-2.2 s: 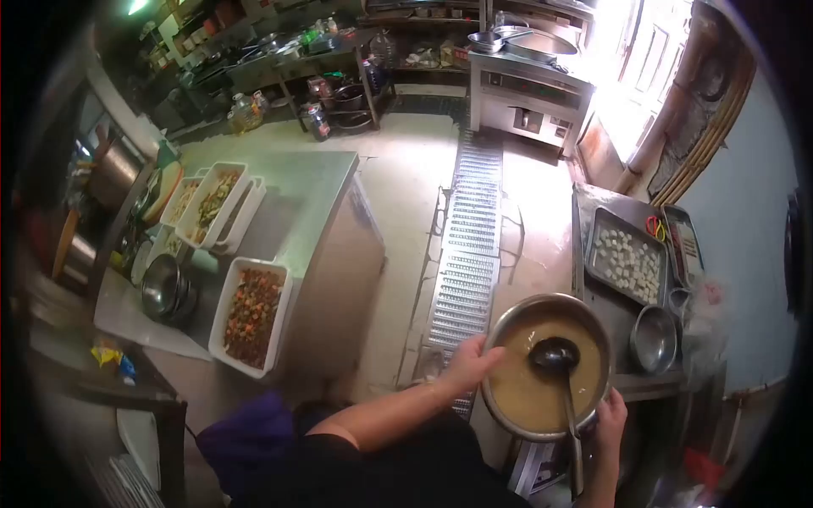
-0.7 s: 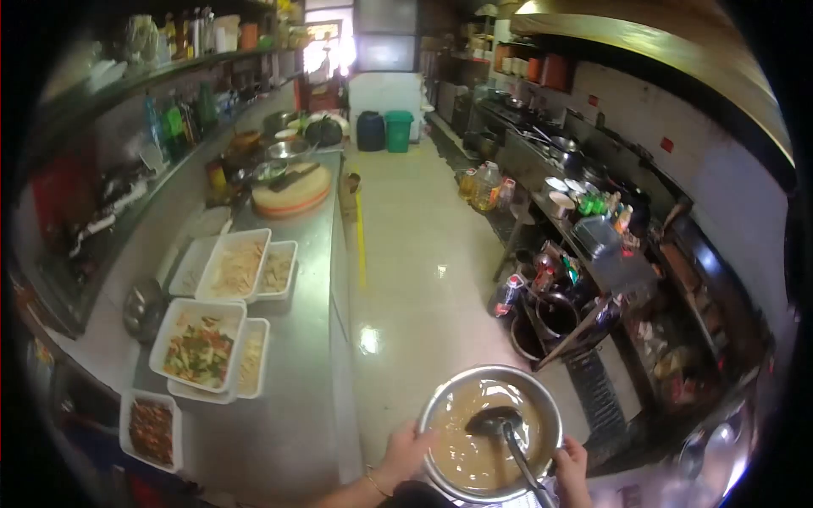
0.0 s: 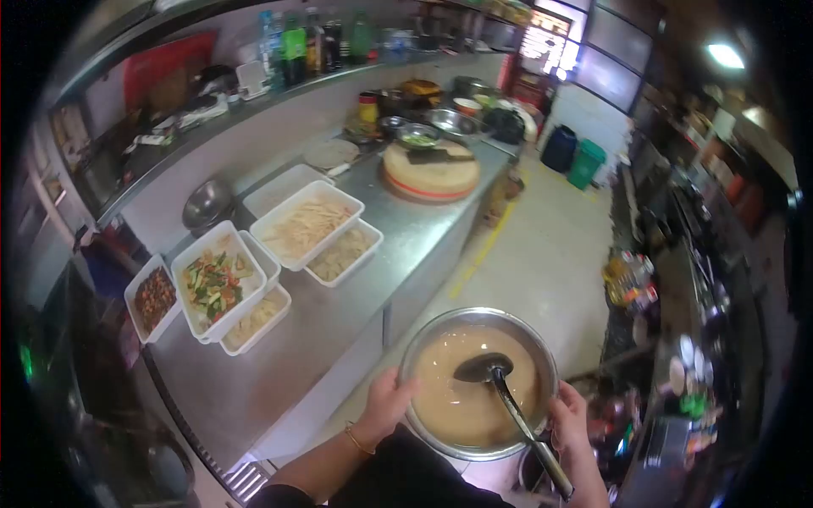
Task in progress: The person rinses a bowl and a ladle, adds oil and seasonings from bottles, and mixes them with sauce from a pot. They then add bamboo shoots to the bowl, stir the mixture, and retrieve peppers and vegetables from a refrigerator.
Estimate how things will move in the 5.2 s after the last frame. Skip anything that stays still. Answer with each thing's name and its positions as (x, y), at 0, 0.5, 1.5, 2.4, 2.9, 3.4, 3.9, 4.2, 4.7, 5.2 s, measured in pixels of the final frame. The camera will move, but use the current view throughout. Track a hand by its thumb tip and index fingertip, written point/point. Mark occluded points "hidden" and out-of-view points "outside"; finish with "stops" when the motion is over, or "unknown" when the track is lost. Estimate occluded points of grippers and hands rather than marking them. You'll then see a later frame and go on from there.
steel pot of tan sauce: (478, 384) (425, 195) (341, 149) (332, 143) stops
large steel mixing bowl: (451, 122) (451, 122) (451, 122) (451, 122) (451, 122) (451, 122) (472, 108) (464, 118) (425, 178) (426, 176)
left hand: (419, 380)/(421, 374) (384, 195)/(384, 194) (311, 147)/(310, 148) (368, 211)/(357, 207) (409, 169)/(387, 165) (515, 98)/(513, 92) (471, 138)/(467, 144) (455, 148)/(451, 153) (450, 198)/(440, 201) (457, 205)/(446, 206)
right hand: (551, 402)/(548, 385) (479, 192)/(473, 187) (356, 128)/(355, 131) (481, 158)/(484, 163) (481, 137)/(485, 145) (469, 143)/(470, 143) (491, 132)/(493, 133) (480, 139)/(479, 144) (467, 158)/(458, 149) (460, 166)/(448, 159)

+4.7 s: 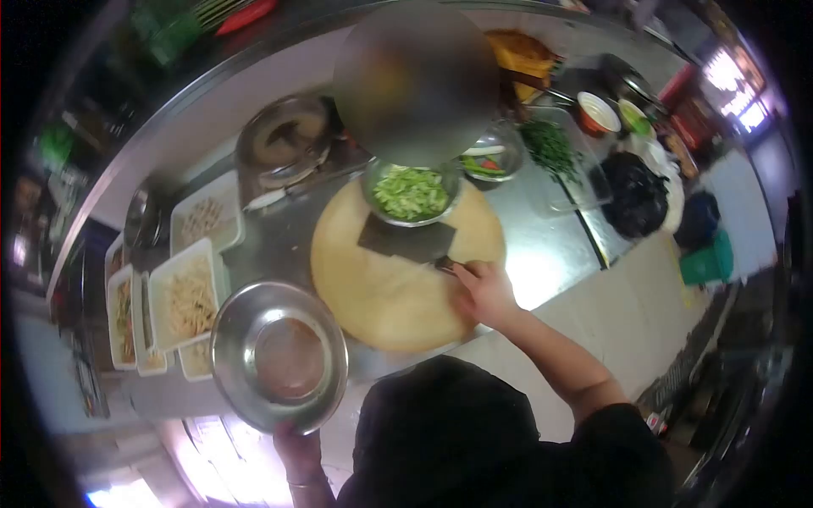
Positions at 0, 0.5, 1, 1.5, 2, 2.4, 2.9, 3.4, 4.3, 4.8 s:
dark metal ladle: (302, 140) (302, 140) (302, 140) (296, 139) (302, 128) (311, 145) (310, 149) (306, 158) (320, 164) (321, 159)
large steel mixing bowl: (280, 357) (255, 380) (174, 361) (169, 264) (185, 237) (197, 227) (189, 232) (199, 231) (197, 226) (192, 225)
cleaver: (414, 243) (393, 254) (284, 279) (295, 350) stops
left hand: (291, 418)/(291, 398) (283, 441)/(282, 420) (211, 420)/(207, 401) (182, 324)/(184, 307) (207, 292)/(207, 274) (217, 294)/(211, 273) (203, 292)/(201, 273) (217, 288)/(214, 268) (211, 290)/(207, 267) (203, 290)/(200, 266)
right hand: (465, 291)/(457, 265) (434, 305)/(418, 279) (280, 333)/(278, 306) (304, 158)/(304, 141) (299, 151)/(307, 142) (306, 158)/(317, 150) (301, 171)/(310, 164) (301, 165)/(301, 169) (305, 159)/(303, 168) (307, 171)/(306, 153)

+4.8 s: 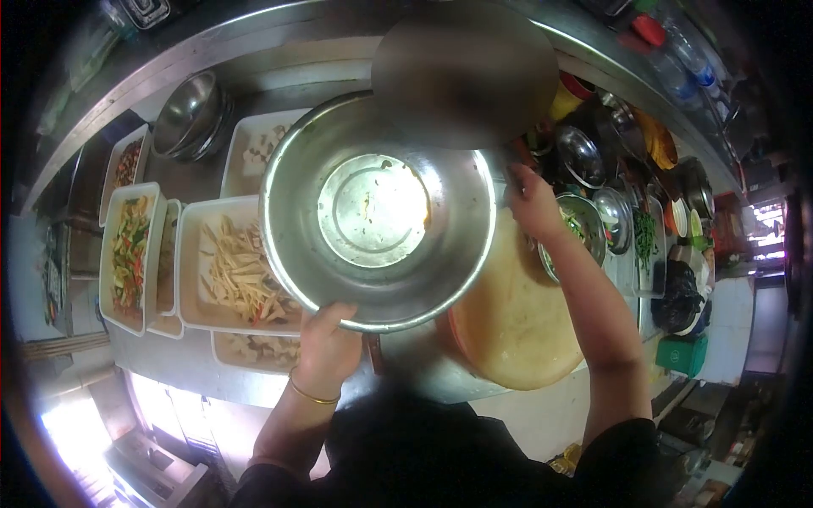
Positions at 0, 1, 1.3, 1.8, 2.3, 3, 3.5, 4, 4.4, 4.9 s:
dark metal ladle: (511, 171) (486, 289) (501, 290) (598, 246) (596, 258) (664, 401) (628, 507) outside outside outside
large steel mixing bowl: (379, 212) (421, 210) (461, 207) (495, 226) (504, 235) (614, 347) (639, 447) (638, 483) outside outside
left hand: (349, 308)/(336, 261) (386, 303)/(377, 271) (421, 303)/(413, 257) (453, 337)/(445, 290) (459, 351)/(445, 297) (561, 412)/(568, 377) (618, 467)/(623, 454) (635, 482)/(633, 480) outside outside
right hand: (510, 188)/(511, 162) (544, 360)/(535, 336) (578, 348)/(563, 325) (604, 352)/(612, 324) (600, 365)/(606, 339) (618, 468)/(629, 445) outside outside outside outside

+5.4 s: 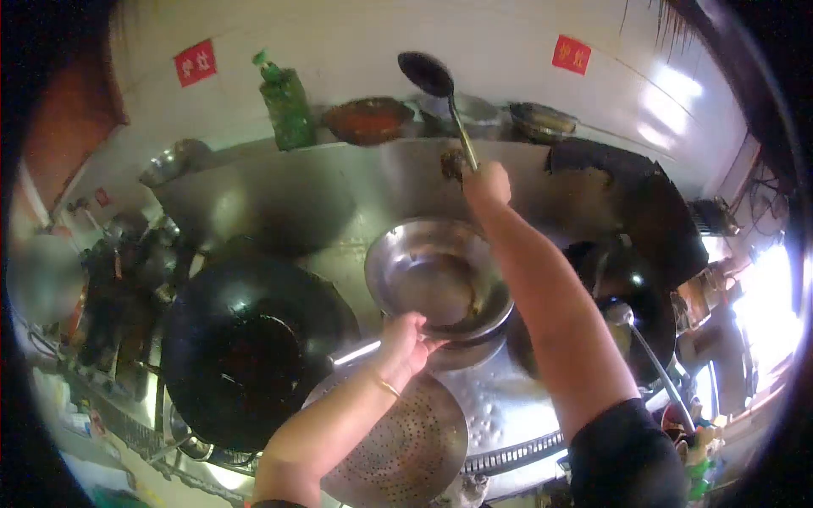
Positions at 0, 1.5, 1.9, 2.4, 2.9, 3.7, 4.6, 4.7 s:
dark metal ladle: (453, 112) (497, 119) (472, 134) (553, 295) (589, 349) (598, 342) (520, 385) (523, 385)
large steel mixing bowl: (438, 279) (447, 271) (446, 266) (513, 317) (530, 342) (513, 351) (533, 346) (546, 353)
left hand: (424, 316)/(425, 308) (438, 292)/(441, 293) (441, 301)/(426, 294) (487, 367)/(487, 356) (492, 384)/(494, 375) (477, 396)/(476, 383) (479, 405)/(476, 360) (497, 407)/(491, 360)
right hand: (462, 165)/(476, 174) (491, 170)/(497, 174) (469, 185)/(467, 191) (580, 347)/(574, 331) (619, 392)/(613, 376) (578, 401)/(584, 394) (508, 389)/(513, 374) (514, 391)/(520, 376)

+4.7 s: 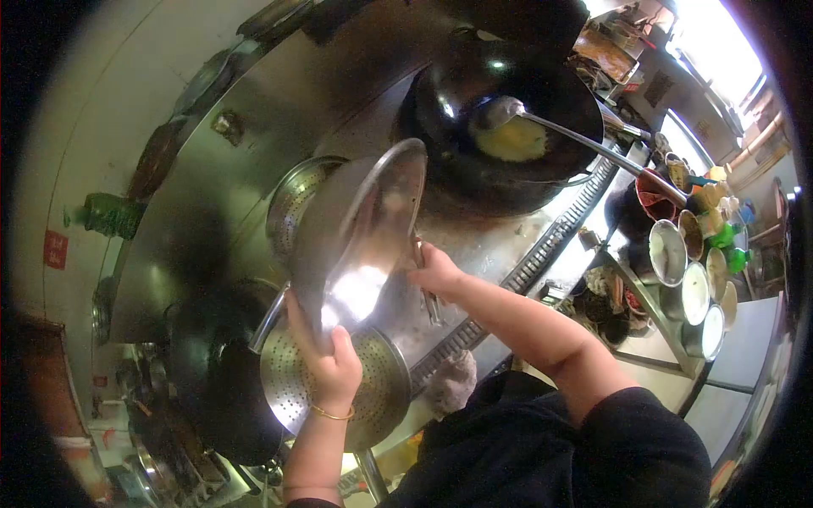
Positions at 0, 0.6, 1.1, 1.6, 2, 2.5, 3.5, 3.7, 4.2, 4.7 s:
dark metal ladle: (420, 260) (404, 205) (461, 246) (528, 298) (736, 419) (750, 414) hidden hidden hidden hidden
large steel mixing bowl: (360, 244) (278, 272) (299, 276) (638, 352) (752, 356) (743, 379) hidden hidden hidden hidden
left hand: (335, 329)/(295, 294) (285, 366)/(249, 351) (277, 342)/(267, 319) (564, 335)/(560, 299) (717, 402)/(714, 389) (732, 385)/(729, 384) unknown
right hand: (412, 273)/(413, 253) (446, 265)/(444, 229) (500, 298)/(497, 283) (547, 341)/(544, 330) (715, 443)/(716, 433) (728, 447)/(733, 439) unknown

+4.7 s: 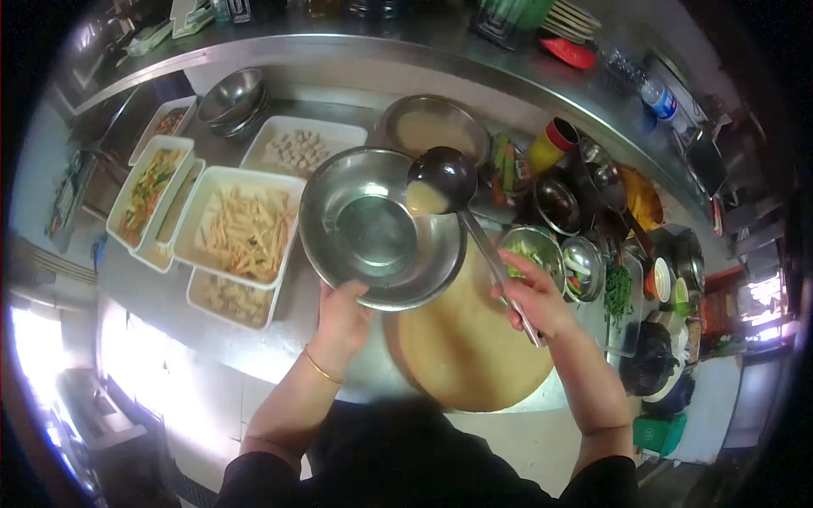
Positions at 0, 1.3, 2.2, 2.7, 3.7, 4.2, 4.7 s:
dark metal ladle: (467, 222) (318, 298) (285, 298) (318, 318) (279, 315) (207, 314) (195, 323)
large steel mixing bowl: (381, 229) (288, 259) (262, 266) (299, 288) (251, 272) (182, 283) (167, 292)
green plastic oil bottle: (511, 18) (511, 18) (418, 184) (490, 209) outside outside outside
dark sauce bottle with bright green label: outside outside outside outside outside outside (141, 67)
left hand: (361, 286)/(351, 256) (275, 337)/(282, 308) (256, 345)/(253, 319) (286, 360)/(286, 331) (226, 369)/(239, 329) (181, 371)/(192, 339) (181, 368)/(175, 352)
right hand: (506, 289)/(500, 253) (364, 310)/(361, 281) (369, 228)/(340, 210) (450, 235)/(449, 235) outside (187, 0)/outside (160, 107)/(131, 36)

